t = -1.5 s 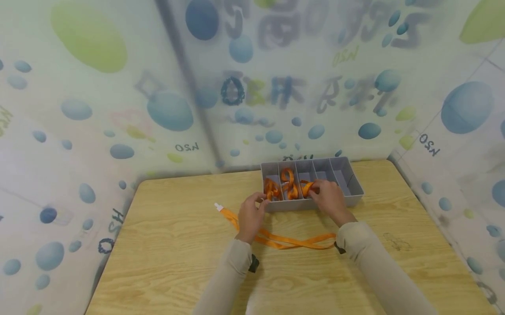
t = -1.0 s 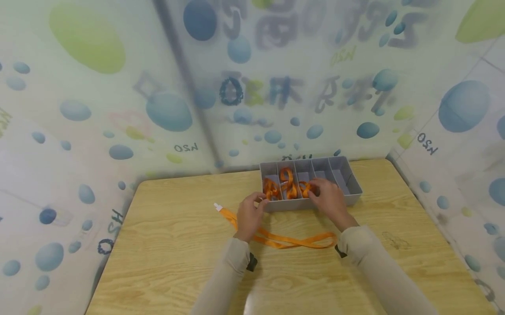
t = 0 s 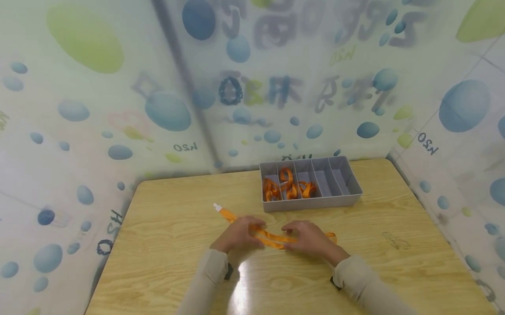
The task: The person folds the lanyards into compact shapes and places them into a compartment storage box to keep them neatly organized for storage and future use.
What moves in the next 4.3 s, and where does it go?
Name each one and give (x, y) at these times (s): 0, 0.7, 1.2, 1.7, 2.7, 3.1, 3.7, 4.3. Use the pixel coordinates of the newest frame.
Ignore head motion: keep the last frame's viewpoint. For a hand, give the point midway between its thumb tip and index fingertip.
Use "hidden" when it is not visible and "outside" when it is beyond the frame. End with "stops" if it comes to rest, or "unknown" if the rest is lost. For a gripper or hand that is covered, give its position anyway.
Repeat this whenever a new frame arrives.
orange lanyard with white clip: (274, 240) (274, 241) (273, 242) (273, 241) (277, 229) (278, 227) (280, 218) (278, 232)
left hand: (261, 236) (259, 236) (259, 239) (258, 241) (265, 223) (262, 219) (266, 216) (266, 210)
right hand: (278, 239) (278, 244) (278, 244) (281, 241) (273, 234) (273, 232) (276, 222) (270, 233)

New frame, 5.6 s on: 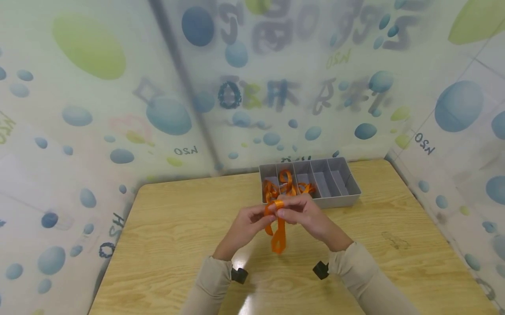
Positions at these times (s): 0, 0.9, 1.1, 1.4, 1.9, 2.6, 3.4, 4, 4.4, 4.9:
orange lanyard with white clip: (277, 223) (278, 210) (278, 211) (277, 210) (273, 208) (263, 204) (263, 203) (262, 201) (263, 203) (266, 205)
left hand: (273, 215) (282, 221) (283, 221) (282, 223) (272, 215) (253, 192) (255, 187) (257, 186) (262, 189) (266, 193)
right hand: (269, 212) (270, 198) (271, 197) (272, 198) (275, 209) (273, 219) (271, 218) (268, 217) (264, 206) (261, 217)

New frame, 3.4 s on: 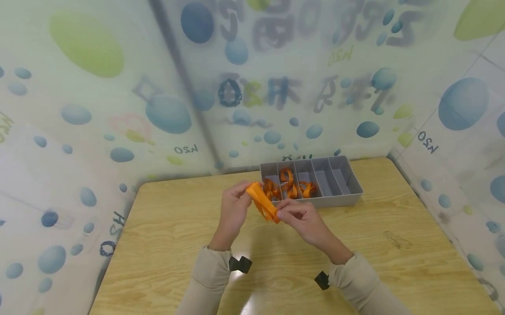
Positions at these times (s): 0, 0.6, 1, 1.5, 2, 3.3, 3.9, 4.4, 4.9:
orange lanyard with white clip: (264, 202) (263, 200) (264, 202) (267, 205) (266, 208) (275, 217) (279, 215) (280, 212) (279, 203)
left hand: (256, 186) (258, 185) (263, 188) (266, 193) (265, 193) (268, 209) (271, 211) (273, 217) (273, 213)
right hand: (272, 218) (269, 217) (265, 206) (262, 216) (262, 224) (269, 227) (272, 221) (273, 219) (278, 218)

